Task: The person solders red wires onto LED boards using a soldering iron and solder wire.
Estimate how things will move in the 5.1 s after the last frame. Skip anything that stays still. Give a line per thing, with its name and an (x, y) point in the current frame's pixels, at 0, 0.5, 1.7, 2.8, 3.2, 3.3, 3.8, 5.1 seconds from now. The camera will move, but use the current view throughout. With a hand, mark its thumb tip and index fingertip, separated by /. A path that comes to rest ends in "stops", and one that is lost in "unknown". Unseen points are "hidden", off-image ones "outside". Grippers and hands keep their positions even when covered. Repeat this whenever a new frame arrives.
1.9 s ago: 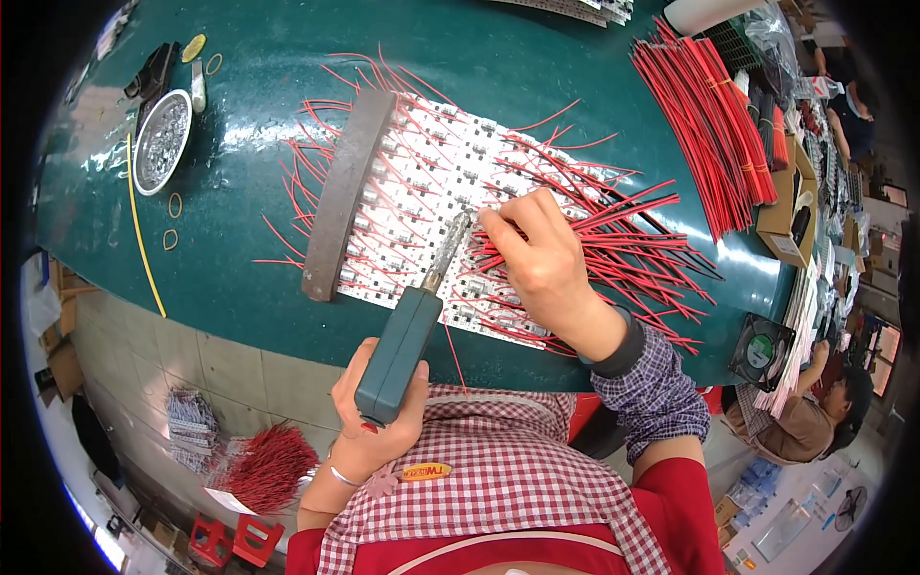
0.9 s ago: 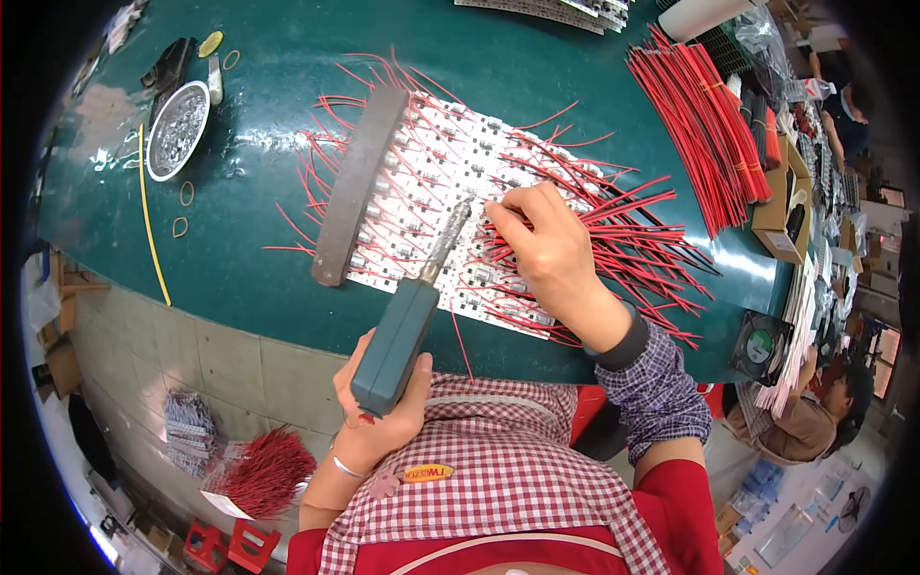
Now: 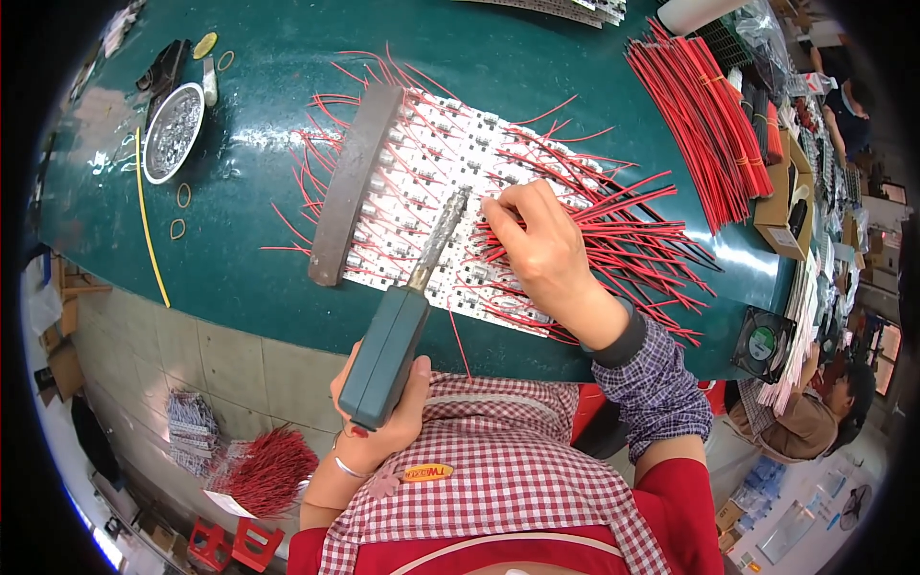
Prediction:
teal soldering gun: (398, 321) (422, 303) (194, 299) (394, 319) (388, 316) (388, 316) (396, 320) (394, 339)
left hand: (421, 369)/(408, 353) (432, 353)/(419, 336) (239, 338)/(223, 298) (406, 362)/(395, 341) (403, 360)/(392, 340) (403, 359)/(391, 340) (405, 365)/(395, 344) (405, 382)/(396, 361)
right hand: (505, 230)/(491, 202) (504, 228)/(495, 206) (524, 244)/(504, 191) (502, 250)/(487, 223) (505, 251)/(490, 222) (507, 250)/(493, 223) (513, 257)/(491, 230) (509, 257)/(488, 230)

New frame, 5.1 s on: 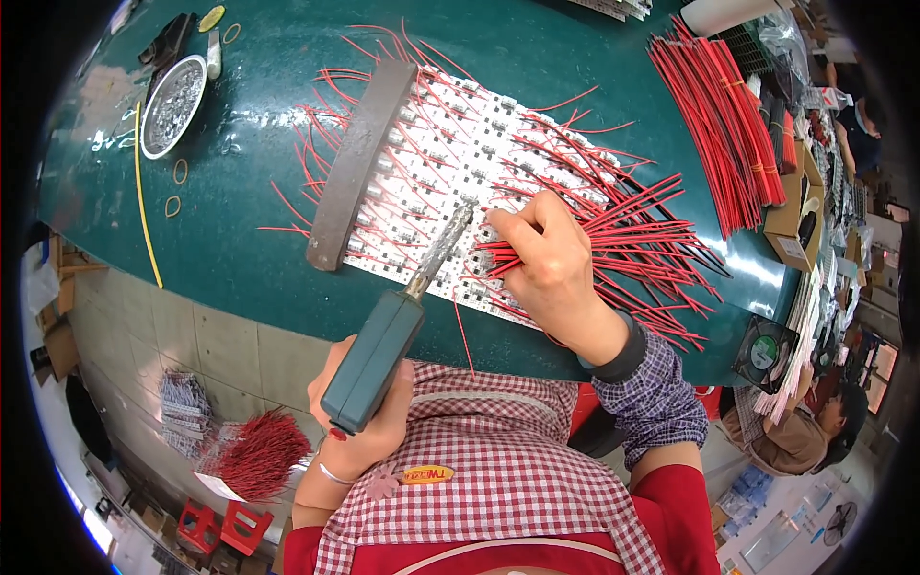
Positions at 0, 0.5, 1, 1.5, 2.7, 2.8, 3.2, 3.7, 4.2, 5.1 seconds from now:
teal soldering gun: (390, 326) (407, 320) (417, 325) (415, 332) (401, 339) (395, 343) (366, 343) (375, 337) (384, 339) (402, 336)
handful of red wires: (605, 229) (606, 231) (604, 232) (602, 232) (601, 238) (606, 239) (610, 257) (604, 259) stops
left hand: (400, 372)/(391, 350) (410, 367)/(398, 348) (413, 375)/(401, 353) (409, 381)/(399, 354) (404, 374)/(398, 355) (401, 375)/(393, 356) (385, 371)/(371, 353) (388, 373)/(376, 354) (395, 377)/(384, 356) (399, 376)/(390, 359)
right hand: (516, 246)/(495, 217) (513, 243)/(494, 217) (505, 244)/(493, 216) (516, 250)/(491, 213) (515, 242)/(498, 214) (521, 244)/(496, 215) (529, 254)/(507, 198) (518, 265)/(484, 221) (515, 264)/(484, 233) (498, 266)/(487, 238)

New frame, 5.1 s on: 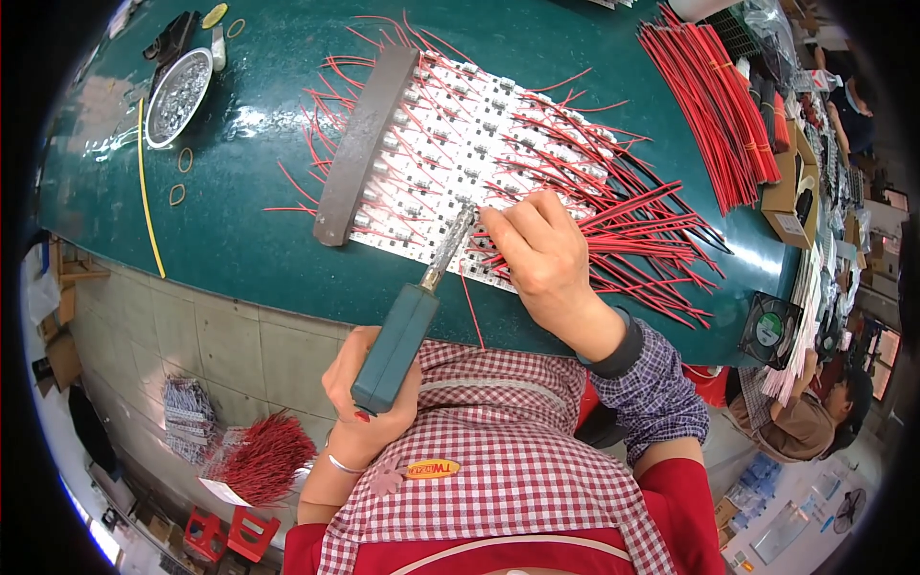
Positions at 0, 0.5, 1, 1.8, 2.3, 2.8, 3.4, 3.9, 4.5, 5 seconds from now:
teal soldering gun: (408, 316) (403, 329) (416, 329) (402, 339) (369, 353) (370, 354) (381, 342) (379, 344) (392, 340) (405, 343)
left hand: (406, 358)/(396, 339) (405, 365)/(397, 343) (412, 367)/(402, 346) (406, 369)/(404, 353) (391, 376)/(381, 358) (393, 375)/(382, 358) (400, 376)/(390, 358) (400, 377)/(390, 358) (400, 377)/(395, 359) (403, 377)/(398, 365)
right hand: (503, 242)/(490, 213) (508, 241)/(488, 209) (507, 242)/(486, 208) (498, 246)/(489, 218) (523, 247)/(495, 225) (514, 258)/(482, 217) (517, 258)/(484, 229) (520, 263)/(482, 222) (513, 263)/(484, 234) (507, 263)/(481, 234)

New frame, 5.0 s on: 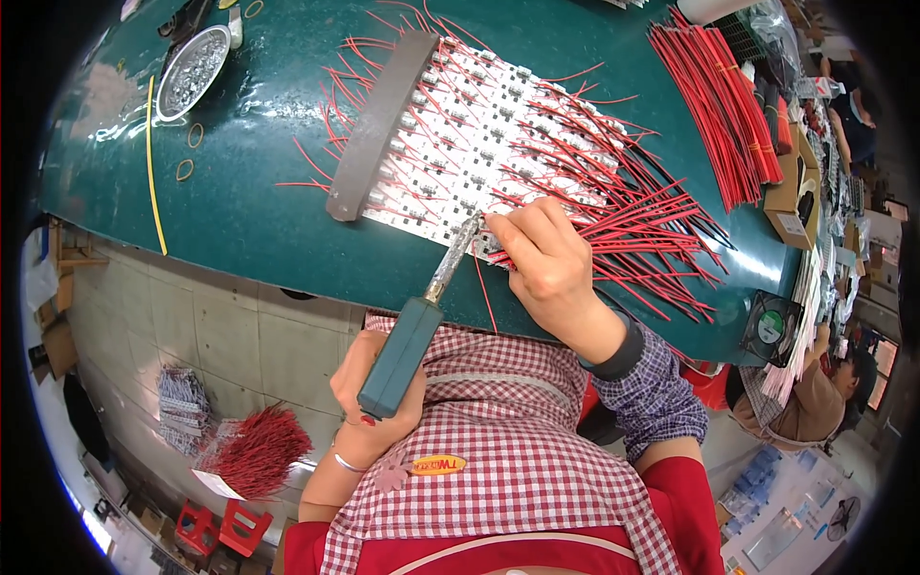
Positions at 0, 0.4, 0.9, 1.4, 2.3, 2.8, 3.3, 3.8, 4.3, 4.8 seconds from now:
teal soldering gun: (413, 328) (424, 331) (416, 338) (422, 336) (407, 338) (414, 332) (403, 338) (380, 348) (406, 339) (416, 328)
right hand: (518, 249)/(494, 217) (519, 250)/(493, 216) (518, 248)/(492, 218) (508, 248)/(489, 221) (510, 244)/(492, 219) (506, 249)/(489, 219) (504, 247)/(495, 219) (530, 245)/(498, 213) (506, 226)/(500, 217) (499, 221)/(506, 219)

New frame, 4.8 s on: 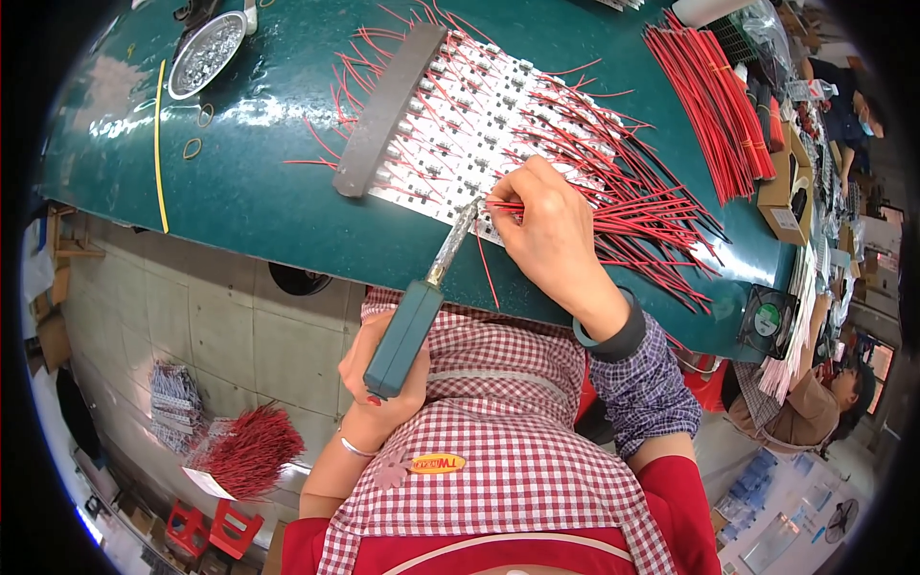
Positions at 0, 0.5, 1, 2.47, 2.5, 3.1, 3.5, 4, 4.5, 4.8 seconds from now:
teal soldering gun: (415, 310) (414, 309) (384, 321) (372, 331) (372, 331) (371, 333) (376, 336) (379, 332) (392, 323) (391, 326)
handful of red wires: (605, 217) (606, 217) (607, 219) (600, 231) (600, 231) (602, 237) (598, 239) stops
left hand: (416, 343)/(411, 324) (413, 345)/(411, 330) (398, 348)/(391, 333) (390, 355)/(382, 340) (389, 356)/(382, 340) (388, 360)/(381, 344) (390, 362)/(383, 343) (391, 368)/(385, 349) (389, 358)/(387, 340) (386, 361)/(384, 347)
right hand: (499, 206)/(507, 203) (493, 197)/(506, 196) (491, 208)/(504, 203) (508, 231)/(482, 201) (508, 234)/(482, 205) (530, 244)/(495, 211) (517, 244)/(495, 213) (514, 249)/(489, 219) stops

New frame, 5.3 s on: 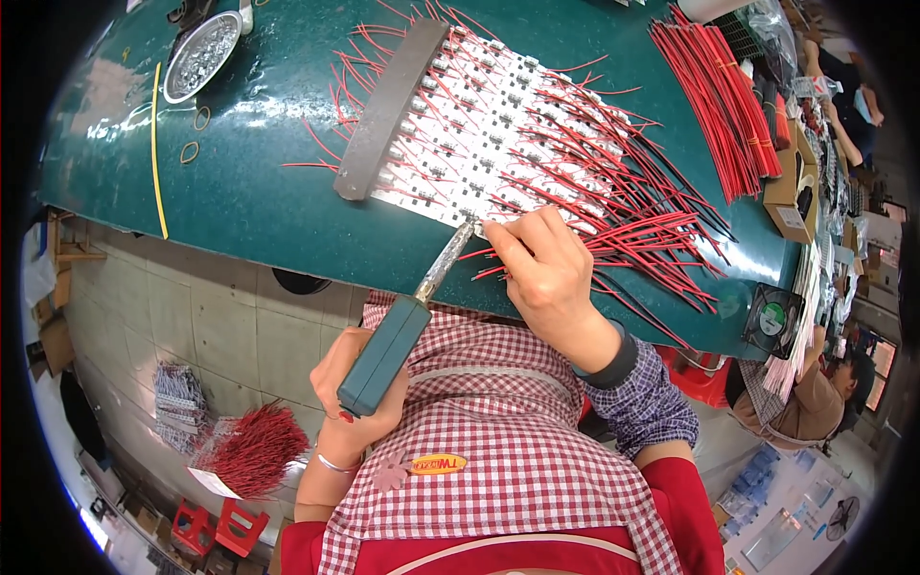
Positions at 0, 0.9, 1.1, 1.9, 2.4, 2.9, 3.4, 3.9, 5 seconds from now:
teal soldering gun: (400, 325) (397, 329) (398, 330) (259, 274) (259, 145) (278, 124) (275, 122) (204, 190) (274, 117)
handful of red wires: (602, 240) (603, 242) (604, 243) (622, 235) (768, 138) (733, 85) stops
flat gray metal bar: (388, 108) (388, 108) (388, 108) (388, 108) (388, 108) (388, 108) (388, 108) (399, 113) (343, 98)
left hand: (392, 365)/(388, 351) (392, 366)/(390, 350) (393, 368)/(390, 354) (305, 327)/(287, 274) (261, 166)/(282, 168) (245, 127)/(224, 168) (276, 168)/(240, 157) (216, 248)/(201, 237) (180, 155)/(158, 157)
right hand: (516, 252)/(491, 223) (516, 253)/(492, 221) (512, 253)/(491, 223) (524, 248)/(502, 215) (711, 77)/(721, 70) (589, 90)/(587, 47) (495, 148)/(475, 109) (403, 133)/(369, 128) (502, 196)/(483, 166)

